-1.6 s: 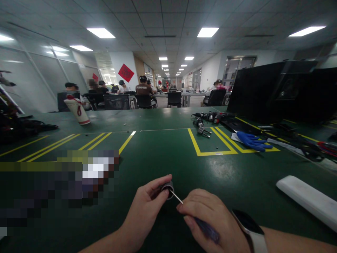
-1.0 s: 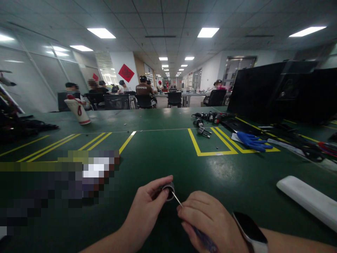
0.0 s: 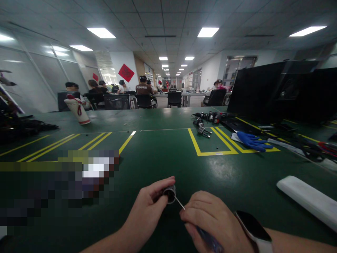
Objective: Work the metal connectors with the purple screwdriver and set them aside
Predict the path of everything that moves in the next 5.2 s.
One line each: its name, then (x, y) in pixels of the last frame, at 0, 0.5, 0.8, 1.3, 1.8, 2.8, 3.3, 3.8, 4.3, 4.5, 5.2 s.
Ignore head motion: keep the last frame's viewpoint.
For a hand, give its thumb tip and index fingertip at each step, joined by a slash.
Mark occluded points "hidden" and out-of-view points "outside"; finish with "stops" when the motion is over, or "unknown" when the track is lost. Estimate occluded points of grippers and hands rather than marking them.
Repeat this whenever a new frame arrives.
purple screwdriver: (198, 226) (201, 207) (203, 199) (202, 194) (198, 192) (196, 226) (196, 228) (197, 226) (196, 229) (195, 229) (201, 221)
right hand: (190, 223)/(179, 227) (193, 206)/(184, 216) (193, 195)/(186, 211) (196, 190)/(188, 205) (195, 185)/(187, 198) (189, 219)/(177, 223) (188, 222)/(178, 226) (190, 220)/(178, 225) (189, 220)/(178, 227) (188, 221)/(178, 229) (195, 216)/(182, 217)

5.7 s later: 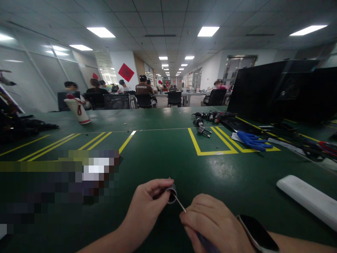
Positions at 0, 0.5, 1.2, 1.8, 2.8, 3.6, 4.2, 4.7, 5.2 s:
purple screwdriver: (197, 229) (196, 231) (195, 226) (202, 167) (217, 157) (211, 197) (209, 193) (206, 184) (205, 183)
round metal connector: (171, 195) (170, 195) (170, 192) (174, 150) (175, 167) (182, 180) (181, 178) stops
left hand: (174, 193)/(176, 183) (173, 192)/(176, 184) (172, 194)/(175, 180) (176, 151)/(177, 144) (185, 170)/(181, 168) (189, 183)/(186, 185) (188, 181)/(184, 181) stops
right hand: (191, 221)/(180, 228) (188, 222)/(178, 228) (189, 222)/(177, 225) (199, 170)/(193, 167) (220, 154)/(209, 157) (204, 194)/(198, 201) (203, 191)/(200, 200) (205, 184)/(201, 192) (205, 182)/(202, 189)

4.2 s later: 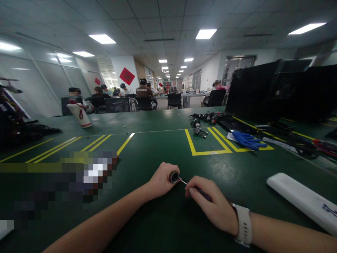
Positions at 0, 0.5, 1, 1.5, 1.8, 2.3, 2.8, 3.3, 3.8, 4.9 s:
purple screwdriver: (197, 190) (194, 182) (193, 181) (193, 180) (185, 165) (188, 162) (189, 163) (189, 167) (190, 164) (188, 162)
round metal connector: (174, 177) (173, 176) (172, 176) (172, 173) (170, 166) stops
left hand: (181, 180)/(177, 180) (181, 180)/(176, 180) (182, 180)/(176, 180) (180, 175)/(176, 176) (180, 169)/(175, 170) stops
right hand: (191, 189)/(188, 197) (193, 181)/(189, 189) (194, 180)/(190, 186) (191, 178)/(188, 185) (186, 162)/(185, 167) (177, 155)/(178, 166) (178, 157)/(179, 170) (178, 160)/(181, 173) (179, 157)/(181, 169) (181, 155)/(180, 165)

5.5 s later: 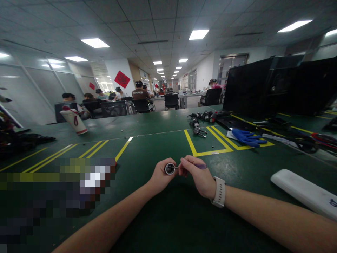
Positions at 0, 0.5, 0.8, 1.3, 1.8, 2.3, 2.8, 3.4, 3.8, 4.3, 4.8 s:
purple screwdriver: (191, 166) (191, 166) (190, 165) (190, 165) (189, 172) (189, 175) (189, 175) (189, 176) (191, 176) (190, 168) (184, 175)
left hand: (179, 171)/(176, 173) (179, 171)/(175, 172) (180, 172)/(176, 173) (180, 170)/(175, 170) (177, 170)/(174, 169) (176, 169)/(173, 170) (176, 169)/(172, 169) (178, 169)/(172, 168) (178, 167)/(171, 167) (178, 168)/(174, 168) (180, 176)/(182, 165)
right hand: (181, 160)/(180, 170) (181, 159)/(180, 170) (181, 158)/(180, 168) (183, 157)/(181, 168) (177, 166)/(178, 177) (178, 167)/(179, 178) (177, 168)/(178, 178) (177, 170)/(177, 179) (179, 170)/(179, 179) (180, 166)/(177, 168) (174, 179)/(175, 176)

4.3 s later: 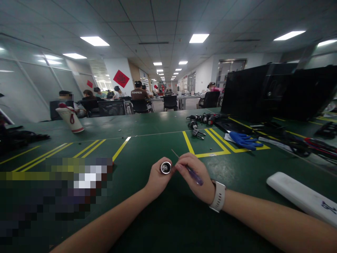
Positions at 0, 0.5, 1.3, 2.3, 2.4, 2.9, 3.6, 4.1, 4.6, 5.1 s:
purple screwdriver: (189, 169) (182, 176) (221, 141) (199, 132) (197, 134) (182, 159) (186, 161) (183, 172) (185, 166) (185, 166)
round metal connector: (166, 168) (172, 172) (220, 141) (216, 143) stops
round metal connector: (197, 134) (197, 134) (197, 134) (192, 135) (189, 136) (167, 165) (160, 160) (164, 166) stops
left hand: (176, 169)/(172, 169) (178, 177)/(180, 166) (175, 167)/(175, 158) (177, 168)/(180, 169) (177, 166)/(179, 167) (178, 168)/(178, 156) (167, 161)/(167, 158) (169, 165)/(169, 167) stops
right hand: (179, 167)/(176, 170) (172, 181)/(173, 178) (218, 137)/(220, 134) (191, 136)/(192, 134) (190, 137)/(190, 135) (179, 167)/(179, 166) (182, 156)/(177, 162) (177, 173)/(176, 174) (179, 166)/(178, 168) (179, 167)/(179, 169)

